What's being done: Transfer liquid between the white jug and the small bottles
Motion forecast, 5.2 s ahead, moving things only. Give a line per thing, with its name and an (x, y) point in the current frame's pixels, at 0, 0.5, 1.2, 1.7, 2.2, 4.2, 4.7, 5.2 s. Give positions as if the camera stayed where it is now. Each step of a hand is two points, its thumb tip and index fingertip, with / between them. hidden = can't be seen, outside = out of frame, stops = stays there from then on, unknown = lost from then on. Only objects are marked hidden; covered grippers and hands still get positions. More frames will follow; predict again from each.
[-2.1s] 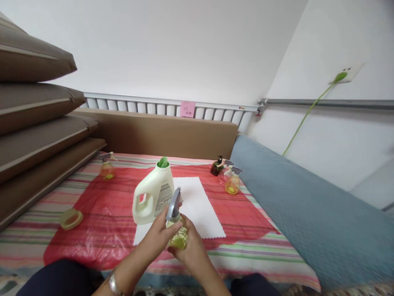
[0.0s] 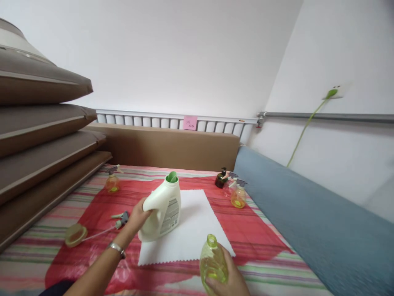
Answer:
white detergent jug: (162, 209) (174, 214) (179, 213) (179, 213) (181, 215) (168, 204) stops
clear yellow spray bottle: (213, 264) (238, 210) (230, 197) (231, 194) (230, 179) hidden hidden (163, 257)
gray spray head with tube: (121, 220) (121, 220) (121, 220) (121, 220) (121, 220) (122, 216) (118, 180) (141, 194)
left hand: (153, 208)/(153, 200) (166, 204)/(170, 199) (171, 203)/(176, 198) (172, 204)/(178, 198) (171, 207)/(179, 200) (121, 219)/(124, 217) (115, 189)/(118, 188) (139, 204)/(139, 203)
right hand: (213, 276)/(215, 243) (240, 224)/(237, 198) (240, 198)/(224, 185) (235, 196)/(219, 185) (219, 198)/(210, 193) unknown

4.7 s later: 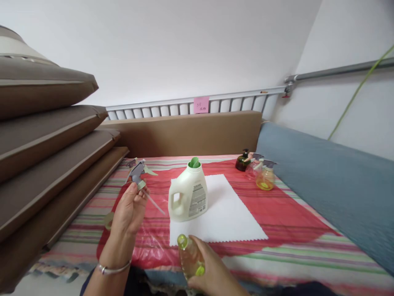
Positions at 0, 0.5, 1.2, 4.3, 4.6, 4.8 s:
clear yellow spray bottle: hidden (193, 241) (193, 241) (196, 257) stops
gray spray head with tube: (139, 173) (165, 186) (173, 204) (183, 211) (183, 213) (186, 214)
left hand: (137, 182)/(140, 181) (164, 195)/(163, 194) (174, 214)/(175, 204) (182, 222)/(192, 217) (183, 226)/(193, 215) (179, 221)/(196, 218)

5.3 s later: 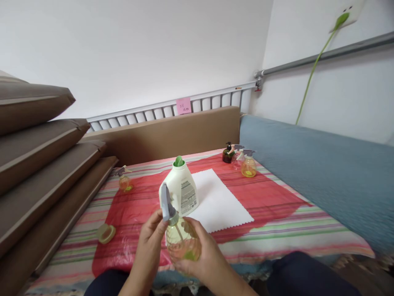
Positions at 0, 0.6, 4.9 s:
gray spray head with tube: (247, 153) (247, 153) (252, 161)
right hand: (177, 261)/(183, 218) (179, 259)/(185, 218) (244, 173)/(252, 166)

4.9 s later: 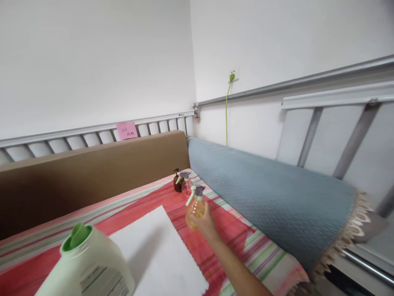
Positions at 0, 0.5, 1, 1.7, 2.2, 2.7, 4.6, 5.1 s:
white detergent jug: (89, 269) (89, 269) (89, 269) (89, 269) (89, 269) (89, 269) outside outside
clear yellow spray bottle: (195, 213) hidden hidden hidden hidden outside (193, 248) (173, 219)
gray spray head with tube: (198, 192) (169, 246) hidden hidden hidden hidden outside (47, 293)

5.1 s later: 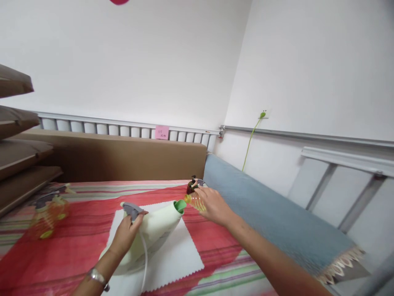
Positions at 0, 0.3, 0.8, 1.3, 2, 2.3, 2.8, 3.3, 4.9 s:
white detergent jug: (145, 233) (147, 233) (150, 233) (152, 233) (152, 236) (147, 236) (118, 243) (124, 237) (124, 237)
clear yellow spray bottle: (198, 203) (198, 203) (196, 197) (200, 194) (201, 190) (194, 197) (181, 256) outside outside
gray spray head with tube: (127, 212) (131, 211) (136, 209) (139, 210) (140, 211) (133, 214) (88, 230) (61, 234) (97, 267)
right hand: (201, 207)/(194, 191) (203, 205)/(193, 192) (202, 200)/(190, 190) (200, 199)/(189, 192) (189, 198)/(185, 199) (197, 198)/(182, 196) (177, 260)/(182, 233) outside/(150, 273) outside/(116, 287)

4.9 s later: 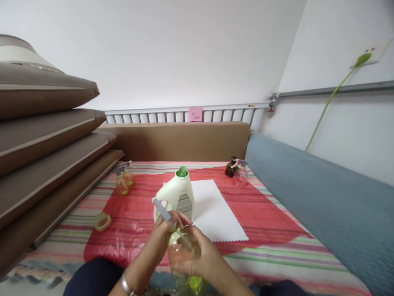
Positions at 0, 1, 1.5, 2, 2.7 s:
clear yellow spray bottle: (185, 259) (170, 236) (163, 237) (161, 241) (163, 244)
gray spray head with tube: (164, 211) (135, 203) (124, 207) (122, 211) (125, 211)
left hand: (177, 218)/(180, 229) (147, 198)/(152, 210) (140, 202)/(146, 212) (139, 206)/(145, 215) (139, 207)/(145, 215)
right hand: (177, 270)/(177, 228) (178, 253)/(184, 225) (183, 244)/(182, 223) (174, 251)/(179, 226) (183, 236)/(166, 239)

